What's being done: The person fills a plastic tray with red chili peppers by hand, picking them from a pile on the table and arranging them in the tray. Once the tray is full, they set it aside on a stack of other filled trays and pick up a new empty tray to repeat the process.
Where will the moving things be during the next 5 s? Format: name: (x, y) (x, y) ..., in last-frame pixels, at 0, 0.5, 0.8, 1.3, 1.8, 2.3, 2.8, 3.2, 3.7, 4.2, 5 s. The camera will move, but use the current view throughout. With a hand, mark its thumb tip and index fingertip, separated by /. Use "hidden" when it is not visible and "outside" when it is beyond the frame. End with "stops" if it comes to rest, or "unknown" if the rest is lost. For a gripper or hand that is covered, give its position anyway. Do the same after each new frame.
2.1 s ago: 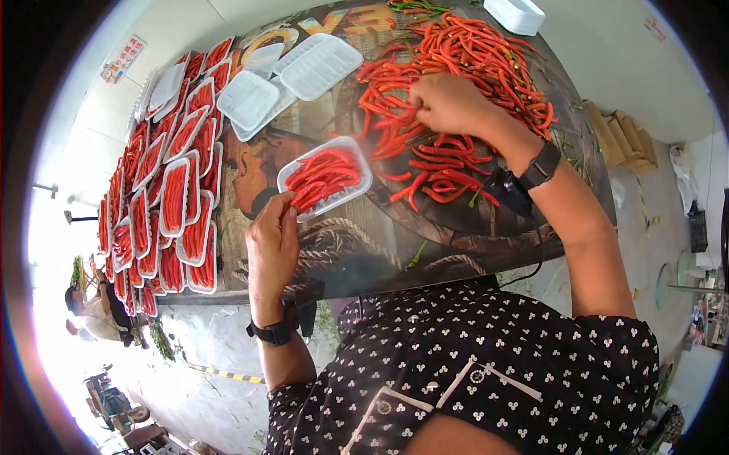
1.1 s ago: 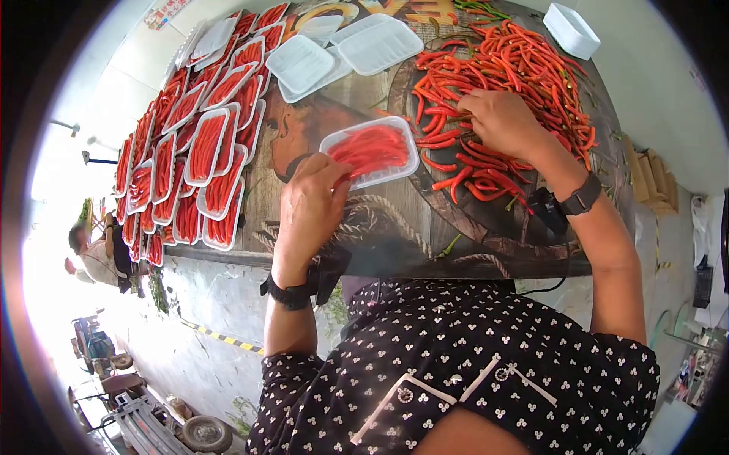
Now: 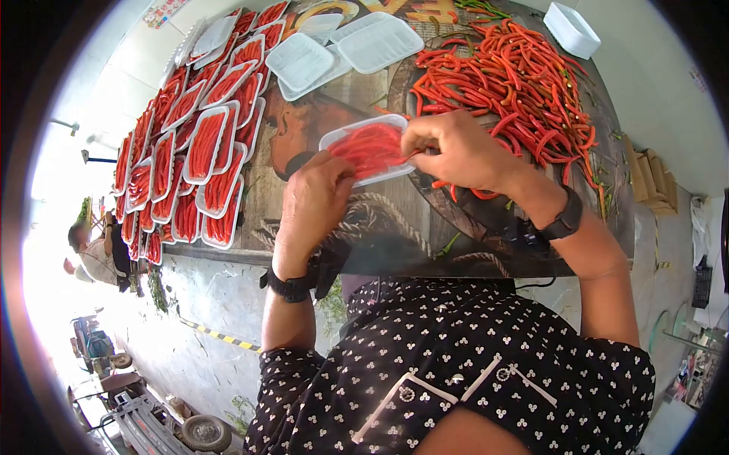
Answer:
white plastic tray filled with red chilies: (368, 149) (365, 148) (366, 146) (371, 146) (374, 149) (375, 149) (373, 150) (369, 153) (369, 152) (369, 152) (209, 111)
left hand: (346, 181)/(349, 170) (364, 178)/(367, 162) (360, 173)/(363, 165) (364, 169)/(373, 146) (355, 176)/(356, 156) (364, 177)/(367, 156) (354, 171)/(356, 153) (321, 170)/(321, 151) (322, 169)/(314, 136) (328, 176)/(323, 144) (190, 142)/(184, 135)
right hand: (418, 158)/(414, 152) (404, 165)/(399, 162) (407, 160)/(399, 156) (401, 161)/(399, 160) (523, 124)/(523, 120) (528, 125)/(532, 122) (480, 113)/(476, 107) (405, 117)/(400, 108) (438, 110)/(438, 106) (439, 112)/(439, 105) (445, 114)/(443, 107)

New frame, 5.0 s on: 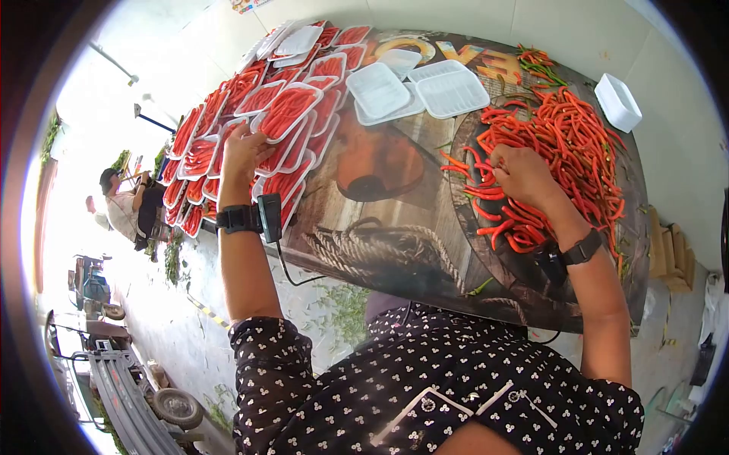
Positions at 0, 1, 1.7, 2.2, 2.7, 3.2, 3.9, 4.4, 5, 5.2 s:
white plastic tray: (377, 89) (377, 89) (379, 89) (435, 82) (399, 138) (447, 227) (472, 222) stops
white plastic tray: (392, 107) (392, 107) (392, 107) (451, 110) (435, 107) stops
white plastic tray: (452, 91) (452, 91) (452, 91) (495, 93) stops
white plastic tray: (433, 71) (433, 71) (433, 71) (477, 67) stops
left hand: (264, 135)/(258, 126) (265, 128)/(258, 121) (368, 103)/(348, 90) (416, 99)/(413, 100) (372, 133)/(375, 132) (422, 197)/(430, 189) (546, 197)/(553, 194) (523, 177)/(531, 172) (511, 183)/(526, 173) (528, 167)/(539, 151)
right hand: (499, 170)/(498, 163) (499, 171)/(499, 164) (498, 173)/(497, 164) (499, 173)/(501, 164) (471, 211)/(464, 196) (541, 204)/(539, 196) (587, 194)/(586, 190) (582, 202)/(583, 197) (562, 194)/(561, 186) (564, 170)/(561, 156)

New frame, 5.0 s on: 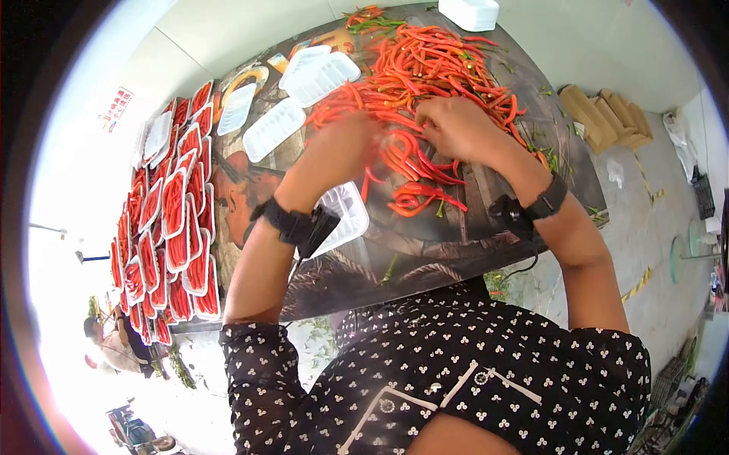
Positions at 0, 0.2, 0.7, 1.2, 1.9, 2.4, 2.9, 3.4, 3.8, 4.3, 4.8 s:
white plastic tray: (335, 218) (335, 218) (335, 218) (335, 218) (335, 218) (335, 218) (336, 233) (333, 240) (326, 231) stops
red chili pepper: hidden hidden hidden hidden hidden hidden hidden (309, 187) (298, 231) (297, 235) (298, 227)
left hand: (368, 154)/(379, 135) (382, 127)/(384, 105) (334, 143)/(339, 130) (299, 152)/(301, 141) (291, 198)/(287, 183) (313, 178)/(313, 169) (305, 171)/(301, 168) (313, 166)/(311, 161) (283, 243)/(284, 234) (295, 240)/(295, 229) (295, 236)/(294, 226)
right hand: (428, 131)/(424, 123) (422, 106)/(414, 94) (409, 149)/(404, 143) (370, 126)/(360, 118) (416, 200)/(400, 181) (402, 134)/(399, 127) (384, 227)/(366, 207) (385, 245)/(368, 218) (372, 235)/(354, 209) (369, 238)/(353, 210) (351, 155)/(346, 151)

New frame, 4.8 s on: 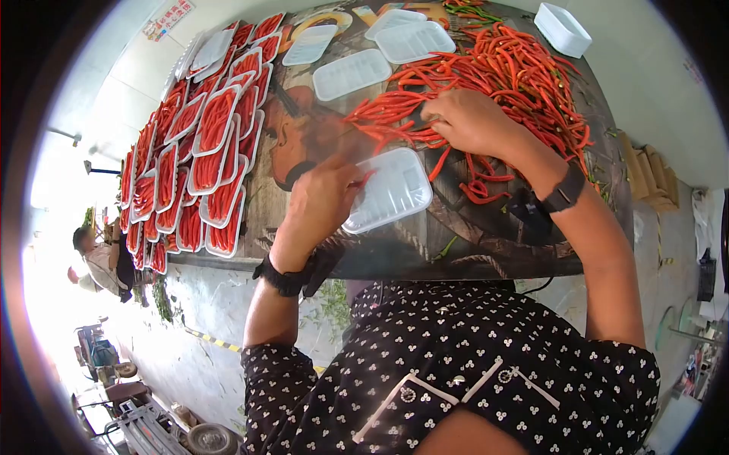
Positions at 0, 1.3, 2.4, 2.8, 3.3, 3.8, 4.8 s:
right hand: (438, 126)/(431, 120) (448, 112)/(444, 109) (398, 115)/(399, 107) (401, 122)/(412, 115) (392, 161)/(386, 151) (387, 161)/(381, 158) (389, 162)/(383, 159)

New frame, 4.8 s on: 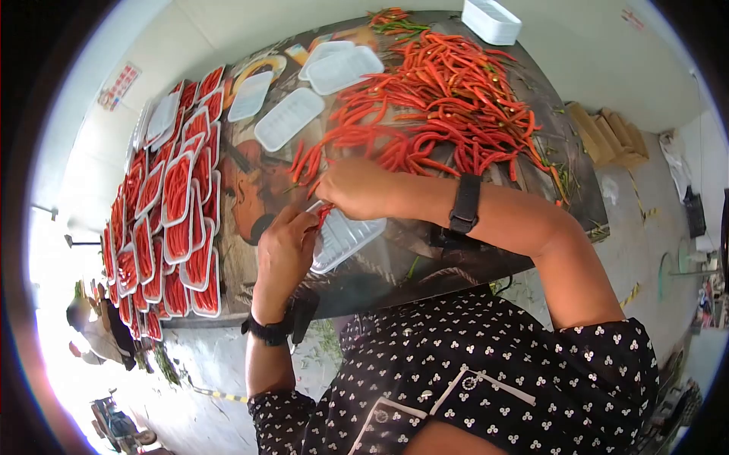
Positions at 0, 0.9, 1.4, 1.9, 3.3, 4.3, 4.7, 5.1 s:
white plastic tray: (344, 232) (344, 232) (335, 218) (340, 218) (322, 222) stops
red chili pepper: (326, 206) (337, 203) (331, 197) (344, 203) hidden (308, 213) hidden hidden
red chili pepper: hidden hidden hidden hidden hidden hidden (378, 146) (312, 226)
red chili pepper: hidden hidden hidden hidden hidden (495, 129) (453, 133) (342, 192)
left hand: (311, 232)/(315, 223) (312, 233)/(314, 223) (302, 221)/(305, 210) (339, 207)/(351, 192) (416, 137)/(416, 127) (462, 145)/(463, 128) (394, 163)/(394, 140) (299, 235)/(299, 226)
right hand: (340, 199)/(334, 198) (437, 125)/(426, 116) (450, 144)/(447, 136) (488, 129)/(485, 124) (496, 130)/(496, 120) (505, 136)/(501, 126) (471, 138)/(465, 126) (363, 188)/(357, 182)

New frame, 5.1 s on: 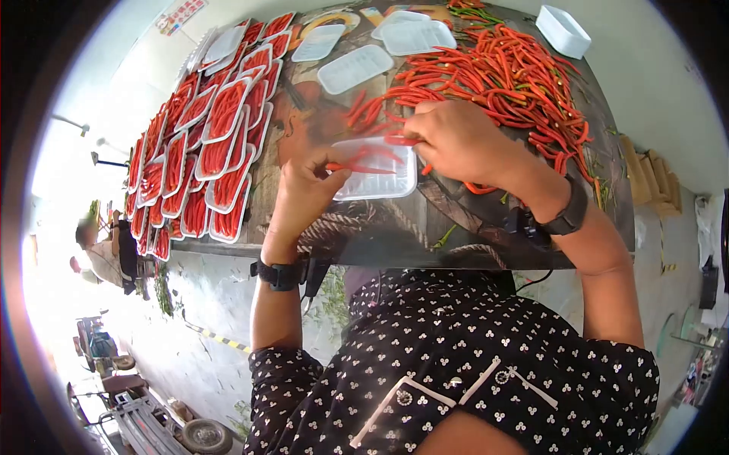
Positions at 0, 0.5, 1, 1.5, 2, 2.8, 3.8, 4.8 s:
red chili pepper: (400, 141) (369, 152) (370, 150) (370, 152) (371, 151) (370, 151) stops
left hand: (344, 174)/(346, 166) (343, 173)/(347, 165) (337, 169)/(340, 159) (338, 167)/(341, 157) (337, 166)/(342, 158) (334, 164)/(338, 150) (337, 162)/(339, 147) (335, 173)/(341, 164)
right hand: (421, 141)/(417, 135) (390, 159)/(393, 157) (394, 156)/(392, 150) (396, 158)/(399, 156) (401, 158)/(403, 153) (399, 152)/(392, 147) (392, 167)/(389, 159) (392, 169)/(389, 163)

